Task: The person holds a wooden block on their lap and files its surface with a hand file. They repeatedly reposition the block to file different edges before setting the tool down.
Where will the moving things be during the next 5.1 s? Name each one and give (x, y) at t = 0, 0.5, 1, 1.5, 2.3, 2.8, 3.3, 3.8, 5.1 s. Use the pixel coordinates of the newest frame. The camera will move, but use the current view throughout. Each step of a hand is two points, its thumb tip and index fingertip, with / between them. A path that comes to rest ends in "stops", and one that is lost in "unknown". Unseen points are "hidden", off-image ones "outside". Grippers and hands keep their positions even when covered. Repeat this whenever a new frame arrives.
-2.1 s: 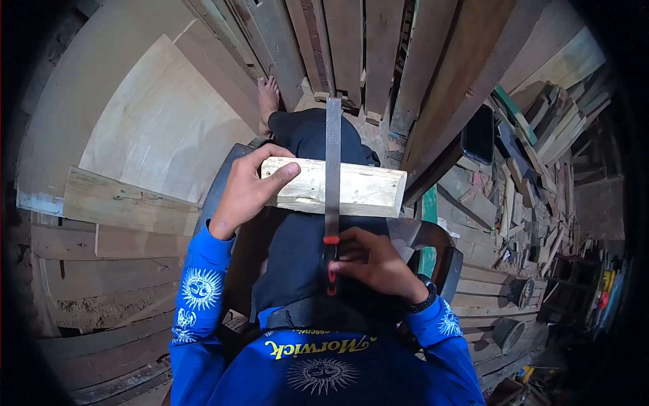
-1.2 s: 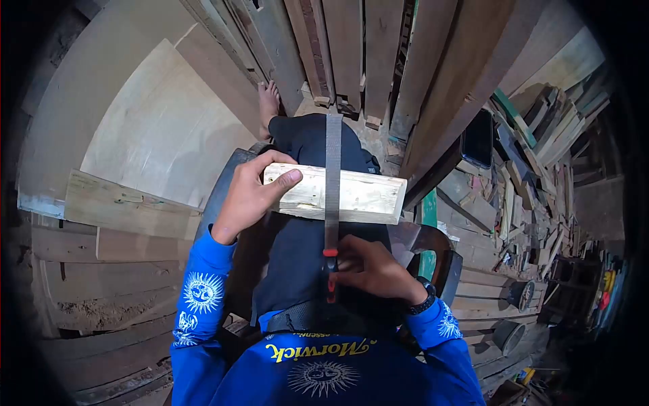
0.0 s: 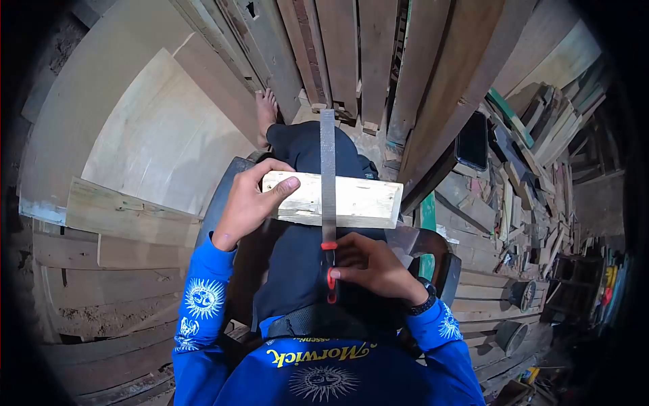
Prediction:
metal hand file with red and black handle: (329, 206) (329, 207) (327, 220) (334, 205) (335, 213) (334, 191) (319, 212) (331, 198) (333, 197)
right hand: (330, 274)/(333, 248) (330, 275)/(329, 250) (329, 278)/(324, 262) (327, 257)/(323, 242) (329, 273)/(330, 257) (337, 261)/(337, 243) (330, 279)/(323, 256) (336, 255)/(332, 238) (334, 255)/(332, 238)

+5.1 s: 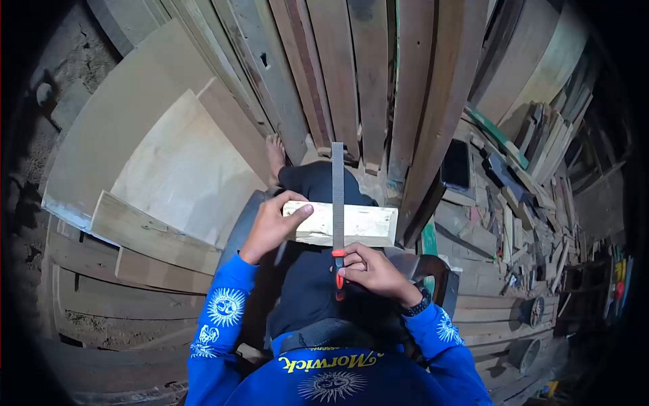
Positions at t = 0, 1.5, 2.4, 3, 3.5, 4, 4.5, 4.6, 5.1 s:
metal hand file with red and black handle: (339, 221) (340, 238) (345, 222) (342, 229) (341, 228) (334, 231) (340, 226) (337, 238) (339, 226)
right hand: (341, 269)/(339, 256) (335, 285)/(333, 269) (344, 271)/(339, 255) (344, 275)/(339, 260) (341, 278)/(338, 263) (339, 279)/(332, 263) (336, 273)/(340, 258) (336, 289)/(334, 274) (336, 274)/(339, 260)

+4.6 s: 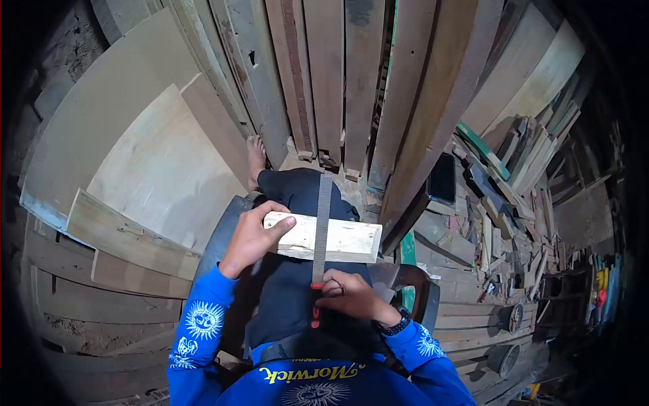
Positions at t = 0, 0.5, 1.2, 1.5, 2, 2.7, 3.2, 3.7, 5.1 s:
metal hand file with red and black handle: (319, 250) (322, 237) (323, 234) (325, 236) (323, 249) (325, 251) (327, 240) (326, 248) (317, 251)
right hand: (317, 302)/(316, 286) (318, 287)/(321, 272) (320, 287)/(322, 272) (319, 287)/(320, 272) (321, 293)/(319, 278) (320, 291)/(314, 284) (325, 276)/(318, 275) (325, 286)/(323, 281) (320, 288)/(320, 288)

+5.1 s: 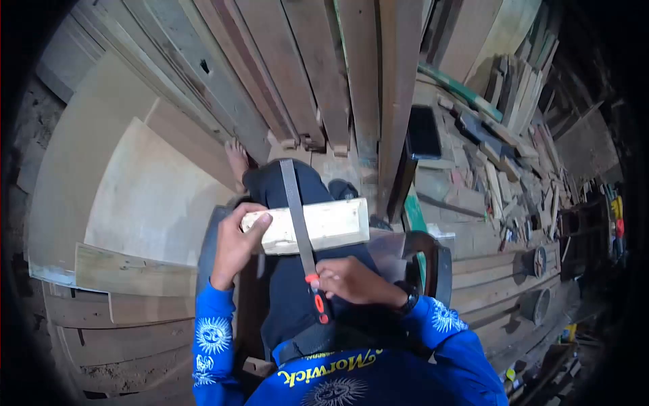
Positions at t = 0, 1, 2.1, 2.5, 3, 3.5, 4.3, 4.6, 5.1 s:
metal hand file with red and black handle: (303, 242) (310, 236) (294, 225) (298, 219) (299, 230) (299, 231) (302, 229) (302, 228) (303, 244)
right hand: (313, 280)/(315, 279) (321, 281)/(320, 277) (322, 269)/(316, 258) (323, 263)/(319, 255) (329, 267)/(323, 260) (333, 296)/(315, 258) (330, 308)/(306, 288) (326, 301)/(306, 286) (326, 312)/(306, 305)

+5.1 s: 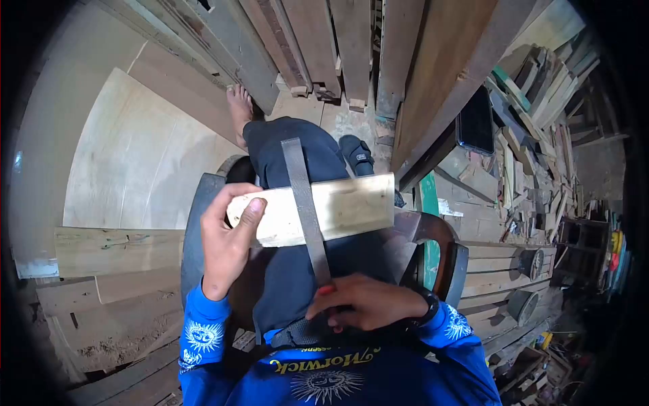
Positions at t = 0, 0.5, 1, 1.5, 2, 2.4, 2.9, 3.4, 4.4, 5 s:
metal hand file with red and black handle: (312, 234) (307, 223) (312, 236) (315, 216) (321, 226) (325, 236) (325, 234) (325, 236) (329, 236) (324, 217)
right hand: (332, 320)/(310, 313) (324, 306)/(309, 306) (334, 308)/(319, 314) (330, 291)/(314, 290) (331, 310)/(313, 308) (324, 314)/(312, 310) (324, 313)/(316, 313) (323, 309)/(314, 304) (335, 317)/(323, 313) (330, 296)/(319, 294)

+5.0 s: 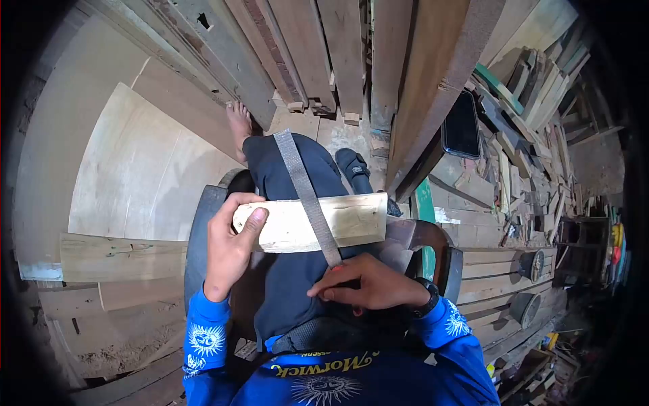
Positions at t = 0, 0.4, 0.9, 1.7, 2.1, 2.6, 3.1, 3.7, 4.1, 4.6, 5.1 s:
metal hand file with red and black handle: (318, 223) (317, 226) (320, 232) (318, 230) (318, 231) (318, 231) (317, 231) (317, 231) (318, 245) (315, 219) (320, 243)
right hand: (326, 297)/(315, 296) (327, 300)/(311, 296) (335, 302)/(317, 298) (325, 300)/(314, 298) (323, 299)/(314, 296) (325, 300)/(315, 297) (325, 298)/(314, 296) (325, 298)/(312, 296) (323, 303)/(307, 302) (318, 295)/(297, 286) (323, 311)/(302, 312)

